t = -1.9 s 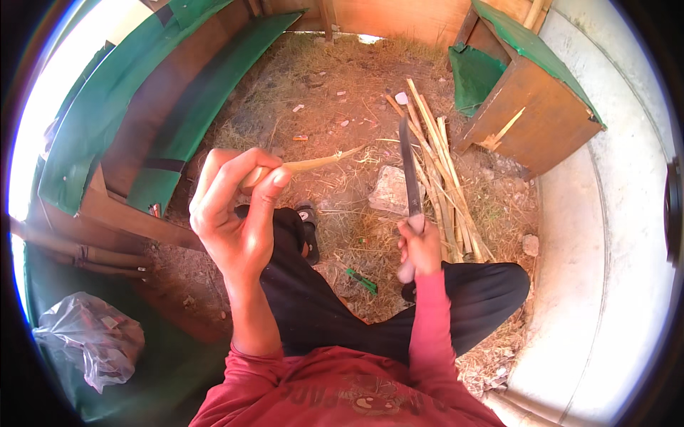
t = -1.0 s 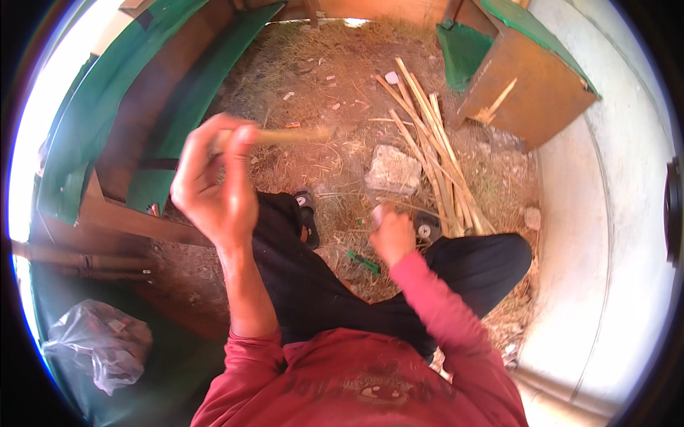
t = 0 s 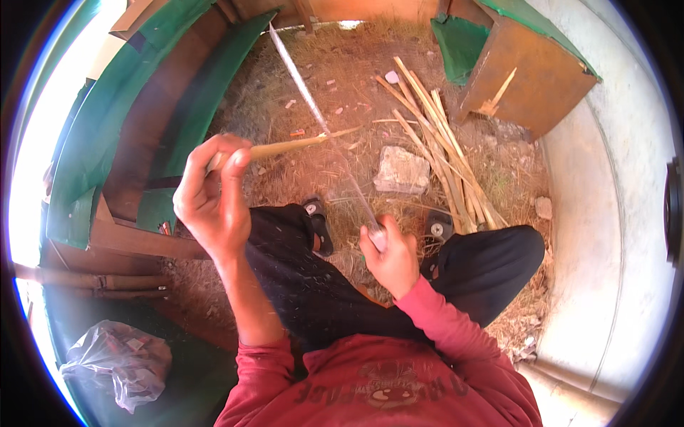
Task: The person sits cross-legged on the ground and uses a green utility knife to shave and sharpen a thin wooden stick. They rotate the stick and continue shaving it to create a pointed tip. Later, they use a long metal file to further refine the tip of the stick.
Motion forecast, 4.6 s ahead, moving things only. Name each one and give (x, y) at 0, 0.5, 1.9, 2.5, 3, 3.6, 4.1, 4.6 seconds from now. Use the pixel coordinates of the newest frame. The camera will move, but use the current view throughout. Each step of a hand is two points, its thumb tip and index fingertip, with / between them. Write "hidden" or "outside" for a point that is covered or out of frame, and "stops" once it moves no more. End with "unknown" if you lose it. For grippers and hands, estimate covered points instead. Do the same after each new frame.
thin bamboo stick: (286, 145) (300, 139) (267, 105) (274, 108) (280, 118) (268, 109) (264, 108) (260, 103)
long metal machete: (329, 139) (336, 144) (337, 128) (326, 147) (322, 147) (346, 151) (321, 138) (342, 136)
left hand: (245, 148)/(235, 143) (244, 137)/(237, 132) (203, 36)/(203, 48) (194, 41)/(195, 58) (196, 52)/(197, 59) (199, 46)/(198, 57) (196, 49)/(195, 59) (196, 40)/(194, 54)
right hand: (365, 230)/(376, 223) (367, 218)/(379, 219) (368, 212)/(378, 219) (355, 205)/(365, 214) (344, 207)/(358, 218) (365, 200)/(378, 216) (343, 197)/(359, 203) (361, 189)/(375, 203)

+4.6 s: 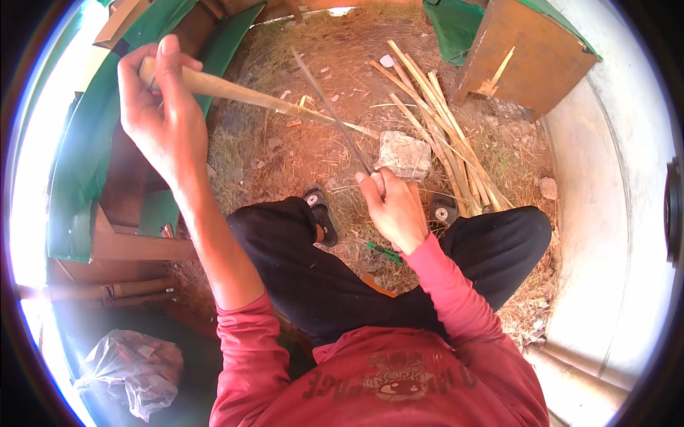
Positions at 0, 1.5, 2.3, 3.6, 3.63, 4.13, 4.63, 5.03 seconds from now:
thin bamboo stick: (246, 95) (252, 87) (275, 77) (264, 73) (264, 73) (266, 66) (259, 72) (252, 81)
long metal machete: (339, 123) (335, 95) (369, 101) (340, 90) (343, 84) (341, 82) (349, 91) (369, 164)
left hand: (171, 38)/(172, 52) (181, 25)/(179, 39) outside outside outside outside outside (142, 4)/(137, 15)
right hand: (362, 177)/(377, 191) (344, 167)/(355, 175) (363, 180)/(375, 183) (356, 165)/(368, 180) (356, 166)/(367, 180) (352, 154)/(361, 170) (353, 148)/(364, 166) (374, 196)/(378, 204)

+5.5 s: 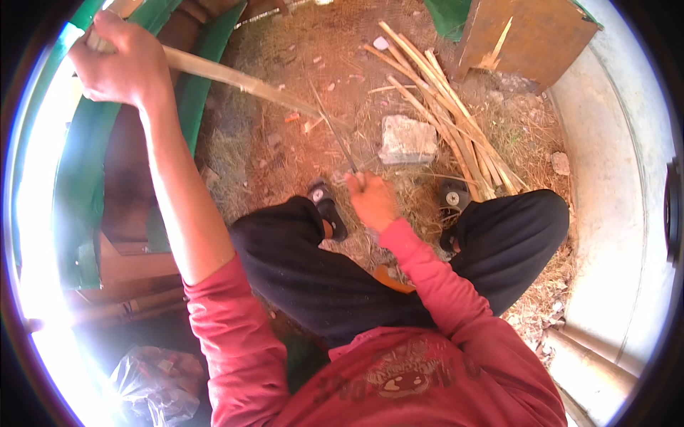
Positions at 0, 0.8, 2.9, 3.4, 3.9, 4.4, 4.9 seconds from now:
thin bamboo stick: (233, 77) (244, 71) hidden hidden (243, 73) (184, 106) (280, 141)
long metal machete: (339, 139) (321, 122) (365, 168) (369, 175) (379, 189) stops
green utility knife: (384, 239) (384, 239) (384, 239) (384, 239) (384, 239) (376, 225) (329, 218)
right hand: (349, 180)/(362, 188) (349, 172)/(360, 182) (359, 195)/(368, 197) (375, 196)/(382, 205) (399, 244)/(402, 241) (381, 226)/(390, 224) (362, 205)/(363, 192)

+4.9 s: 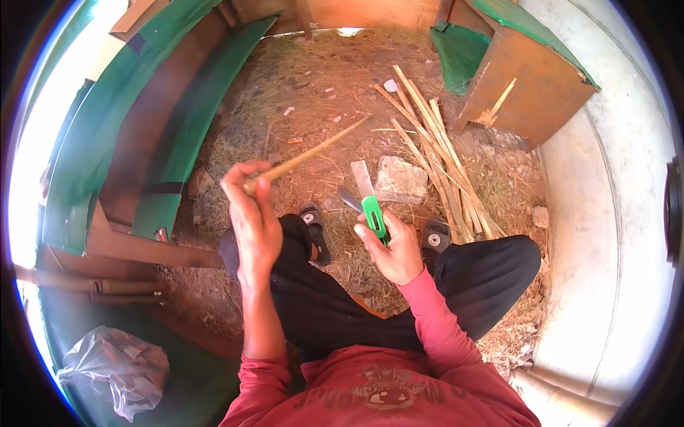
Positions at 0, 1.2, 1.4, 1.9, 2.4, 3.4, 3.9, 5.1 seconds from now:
thin bamboo stick: (305, 156) (327, 189) (326, 190) (332, 183) (301, 188) (310, 205) (312, 198) (321, 183)
green utility knife: (372, 210) (343, 211) (339, 207) (345, 217) (338, 205) (330, 225) (333, 216) (360, 192)
left hand: (258, 178)/(255, 172) (296, 232)/(283, 233) (295, 230)/(281, 224) (295, 223)/(280, 211) (286, 211)/(272, 207) (266, 251)/(250, 242) (262, 243)/(252, 236) (276, 219)/(263, 210)
right hand: (359, 228)/(361, 217) (338, 237)/(343, 224) (339, 236)/(341, 221) (342, 233)/(345, 220) (352, 208)/(348, 196) (333, 237)/(335, 225) (331, 233)/(334, 220) (347, 210)/(349, 198)

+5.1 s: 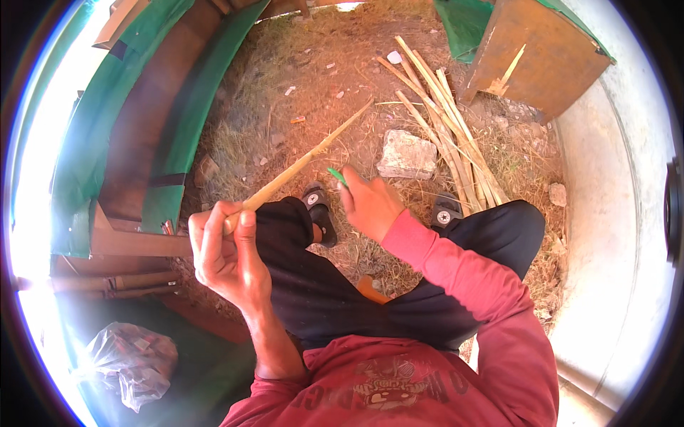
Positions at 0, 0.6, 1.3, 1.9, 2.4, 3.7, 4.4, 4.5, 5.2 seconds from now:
green utility knife: (337, 175) (331, 182) (347, 161) (341, 159) (343, 152) (312, 182) (308, 183) (331, 165) (326, 171)
left hand: (250, 211)/(236, 202) (251, 208)/(238, 199) (247, 208)/(239, 198) (253, 211)/(242, 204) (269, 218)/(255, 212) (259, 203)/(248, 194) (256, 194)/(246, 192) (252, 192)/(242, 190) (243, 197)/(234, 191)
right hand: (338, 192)/(340, 179) (333, 190)/(337, 180) (341, 179)/(343, 168) (334, 173)/(339, 164) (345, 168)/(349, 158) (320, 197)/(326, 188) (315, 192)/(322, 183) (324, 180)/(332, 172) (327, 185)/(332, 173)

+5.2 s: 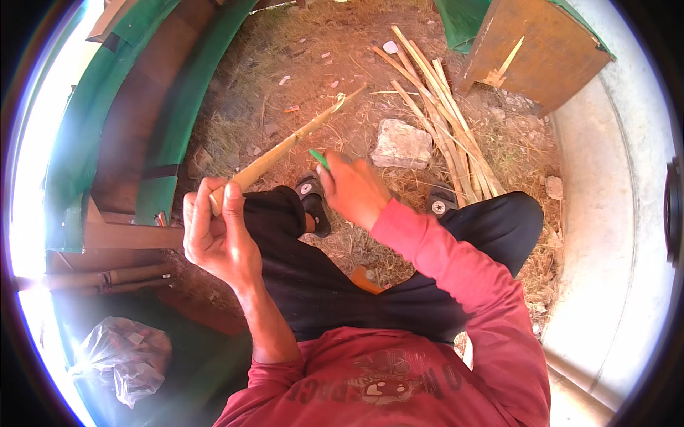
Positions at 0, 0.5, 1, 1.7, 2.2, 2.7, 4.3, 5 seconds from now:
green utility knife: (318, 158) (297, 173) (356, 141) (303, 156) (272, 193) (316, 151) (293, 163) (298, 162)
left hand: (232, 184)/(223, 177) (226, 177)/(220, 174) (212, 187)/(208, 183) (211, 194)/(206, 182) (217, 188)/(207, 177) (207, 179)/(201, 174) (224, 172)/(216, 165) (221, 173)/(214, 162)
right hand: (319, 172)/(325, 161) (308, 178)/(316, 170) (357, 155)/(364, 143) (303, 183)/(313, 171) (290, 205)/(298, 192) (314, 170)/(323, 161) (305, 178)/(312, 167) (305, 177)/(311, 165)

